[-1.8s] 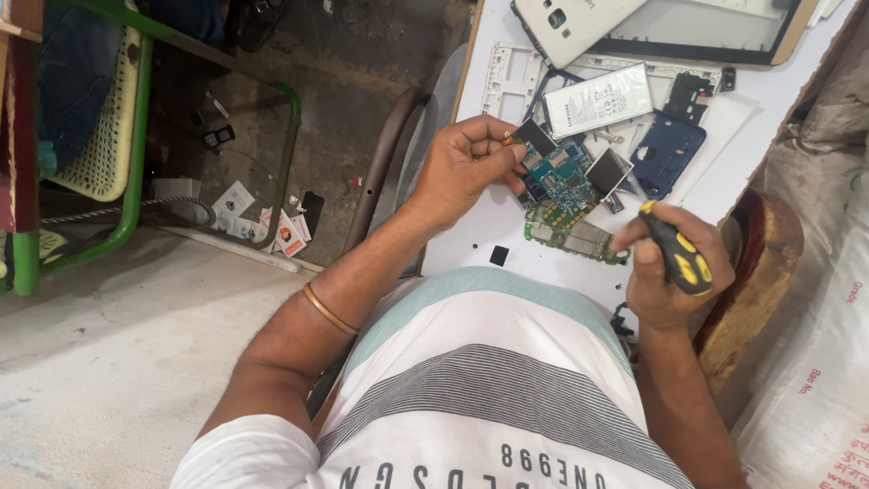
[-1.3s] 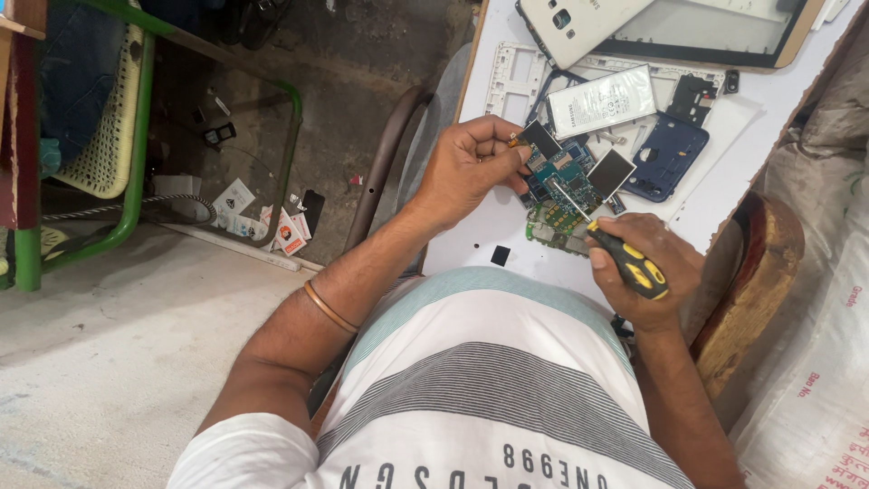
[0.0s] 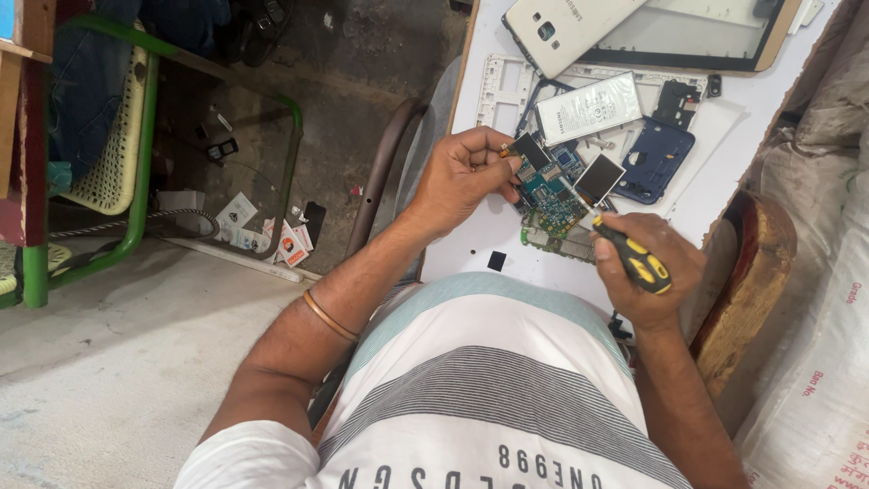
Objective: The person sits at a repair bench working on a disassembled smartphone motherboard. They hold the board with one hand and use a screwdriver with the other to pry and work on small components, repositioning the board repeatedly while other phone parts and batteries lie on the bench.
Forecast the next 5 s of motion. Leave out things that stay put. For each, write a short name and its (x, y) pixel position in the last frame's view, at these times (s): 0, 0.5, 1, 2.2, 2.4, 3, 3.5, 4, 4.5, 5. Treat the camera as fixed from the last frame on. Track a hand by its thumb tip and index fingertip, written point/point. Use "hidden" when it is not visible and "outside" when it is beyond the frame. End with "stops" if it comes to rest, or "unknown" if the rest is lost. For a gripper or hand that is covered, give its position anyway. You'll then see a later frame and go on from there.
yellow and black screwdriver: (619, 240) (627, 244) (629, 249) (617, 244) (627, 248) (635, 253) (626, 253) (620, 251) (631, 251) (621, 253)
right hand: (603, 237)/(610, 215) (613, 239)/(617, 219) (613, 245)/(620, 225) (603, 242)/(611, 222) (610, 245)/(617, 225) (621, 248)/(625, 232) (610, 251)/(614, 232) (606, 250)/(609, 232) (617, 248)/(623, 229) (610, 253)/(615, 235)

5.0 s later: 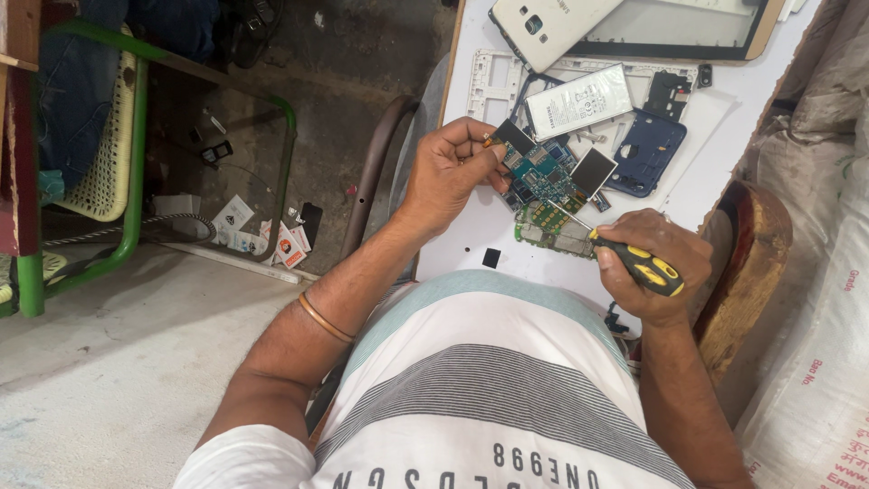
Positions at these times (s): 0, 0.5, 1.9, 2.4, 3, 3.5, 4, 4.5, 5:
right hand: (606, 249)/(611, 230) (614, 245)/(617, 228) (605, 250)/(610, 233) (603, 249)/(608, 230) (606, 236)/(612, 215) (591, 240)/(596, 222) (597, 240)/(605, 219) (598, 243)/(603, 225) (611, 238)/(620, 219)

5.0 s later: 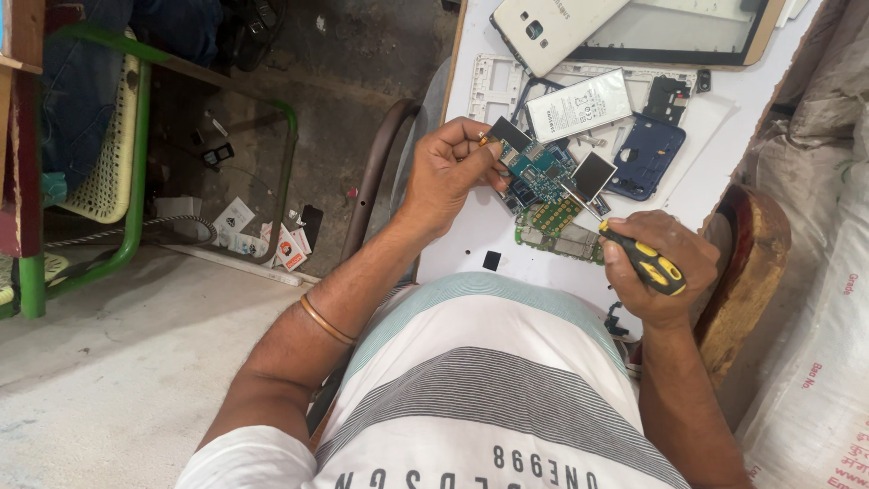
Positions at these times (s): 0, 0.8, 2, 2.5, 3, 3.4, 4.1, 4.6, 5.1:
yellow and black screwdriver: (626, 243) (653, 245) (651, 197) (637, 185) (631, 185) (632, 185) (622, 179) (621, 178) (635, 179)
blue smartphone motherboard: (536, 167) (537, 165) (541, 152) (576, 181) (584, 185) (586, 188) (579, 189) (585, 171) (586, 177)
left hand: (495, 148)/(499, 144) (492, 145)/(496, 141) (502, 125)/(501, 127) (553, 171)/(556, 163) (560, 178)/(564, 171) (561, 187)/(584, 157) (565, 176)/(582, 162) (560, 161)/(575, 145) (562, 205)/(584, 161)
right hand: (611, 240)/(619, 222) (633, 237)/(642, 225) (630, 196)/(639, 174) (604, 167)/(623, 141) (598, 165)/(617, 138) (601, 164)/(618, 139) (584, 152)/(608, 125) (579, 171)/(610, 127) (593, 189)/(616, 148)

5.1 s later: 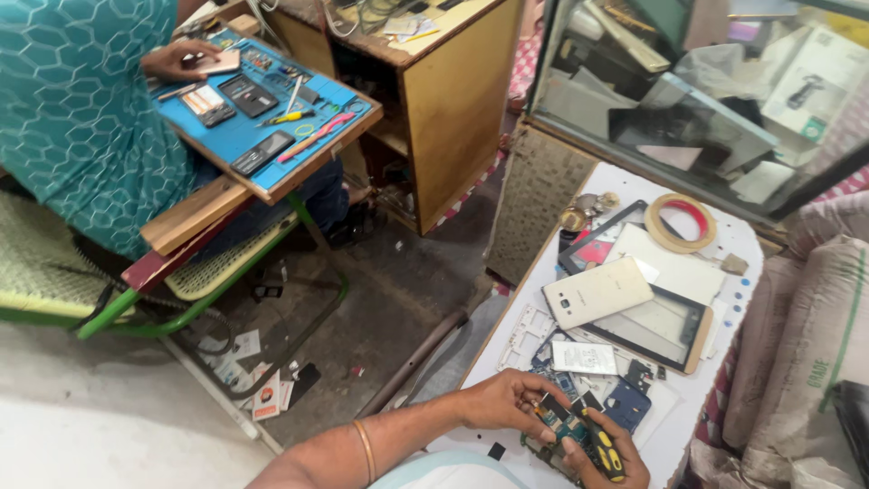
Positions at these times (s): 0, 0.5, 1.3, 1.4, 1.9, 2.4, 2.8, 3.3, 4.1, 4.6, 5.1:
yellow and black screwdriver: (602, 443) (607, 439) (611, 448) (614, 447) (610, 453) (612, 456) (621, 457) (623, 457) (624, 455) (623, 455) (616, 439)
blue smartphone motherboard: (565, 424) (569, 421) (572, 432) (575, 432) (569, 431) (573, 432) (575, 433) (577, 435) (579, 434) (579, 435) (577, 421)
left hand: (545, 436)/(567, 408) (550, 425)/(568, 402) (552, 424)/(571, 414) (551, 422)/(571, 412) (550, 438)/(570, 414) (549, 431)/(565, 408) (548, 442)/(567, 404) (550, 437)/(567, 407) (547, 427)/(566, 397) (548, 424)/(563, 400) (546, 409)/(562, 395)
right hand: (568, 438)/(589, 411) (570, 438)/(601, 402) (578, 459)/(604, 422) (581, 458)/(609, 422) (575, 460)/(605, 425) (578, 461)/(608, 428) (584, 465)/(616, 436) (587, 468)/(618, 439) (588, 465)/(618, 437) (587, 465)/(617, 436) (585, 447)/(614, 415)

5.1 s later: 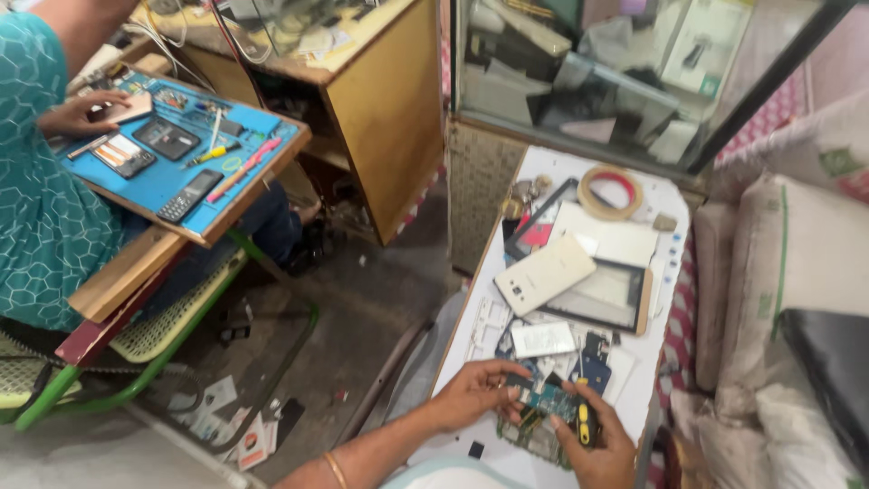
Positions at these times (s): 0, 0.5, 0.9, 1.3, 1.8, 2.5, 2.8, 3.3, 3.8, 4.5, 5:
yellow and black screwdriver: (584, 406) hidden hidden hidden hidden hidden (546, 388) (553, 374) (550, 387) (560, 390) (579, 407)
blue smartphone motherboard: (546, 397) (551, 414) (551, 413) (549, 412) (548, 410) (550, 410) (550, 412) (545, 411) (544, 419) (552, 419) (529, 375)
left hand: (515, 392)/(528, 374) (519, 400)/(537, 387) (520, 400)/(538, 388) (520, 398)/(536, 387) (524, 393)/(536, 386) (524, 393)/(536, 385) (523, 395)/(535, 388) (520, 390)/(532, 382) (521, 399)/(533, 393) (529, 406)/(531, 413) (505, 345)/(506, 353)
right hand: (556, 420)/(579, 383) (532, 413)/(544, 381) (535, 411)/(545, 383) (530, 410)/(541, 379) (529, 408)/(541, 379) (530, 403)/(542, 379) (534, 411)/(542, 385) (524, 411)/(540, 380) (524, 423)/(540, 387) (534, 425)/(552, 392) (552, 429)/(585, 389)

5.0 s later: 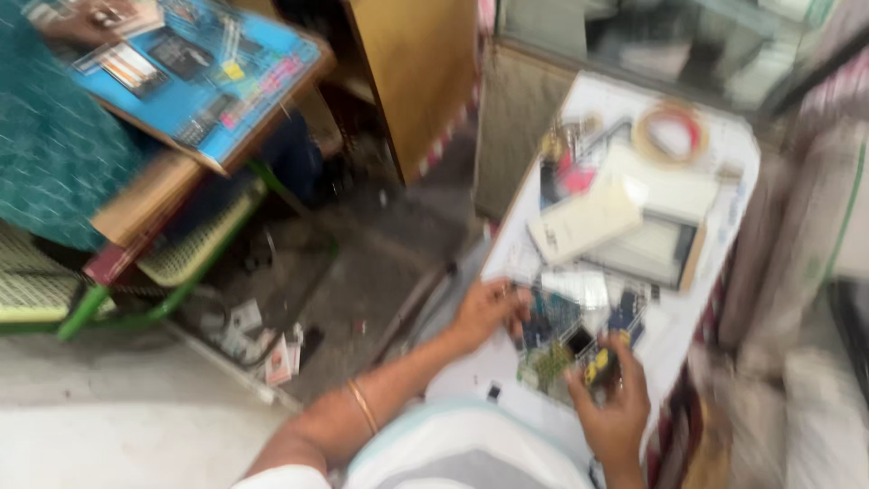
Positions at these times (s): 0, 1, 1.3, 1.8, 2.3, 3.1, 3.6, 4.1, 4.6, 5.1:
yellow and black screwdriver: (602, 359) (626, 383) (618, 383) (619, 385) (620, 384) (617, 383) (648, 396) (624, 413) (624, 414) (636, 422)
blue smartphone motherboard: (554, 323) (560, 361) (564, 360) (564, 363) (566, 362) (562, 363) (560, 341) stops
left hand: (531, 292)/(531, 300) (535, 346)/(530, 354) (538, 364)/(544, 352) (531, 355)/(542, 349) (533, 359)/(545, 323) (529, 357)/(543, 328) (523, 340)/(529, 312) stops
right hand: (571, 377)/(611, 341) (583, 390)/(628, 378) (582, 389)/(619, 373) (584, 388)/(618, 374) (585, 388)/(620, 372) (583, 388)/(615, 374) (632, 398)/(646, 384) (618, 411)/(619, 394) (619, 411)/(616, 395) (632, 414)/(628, 405)

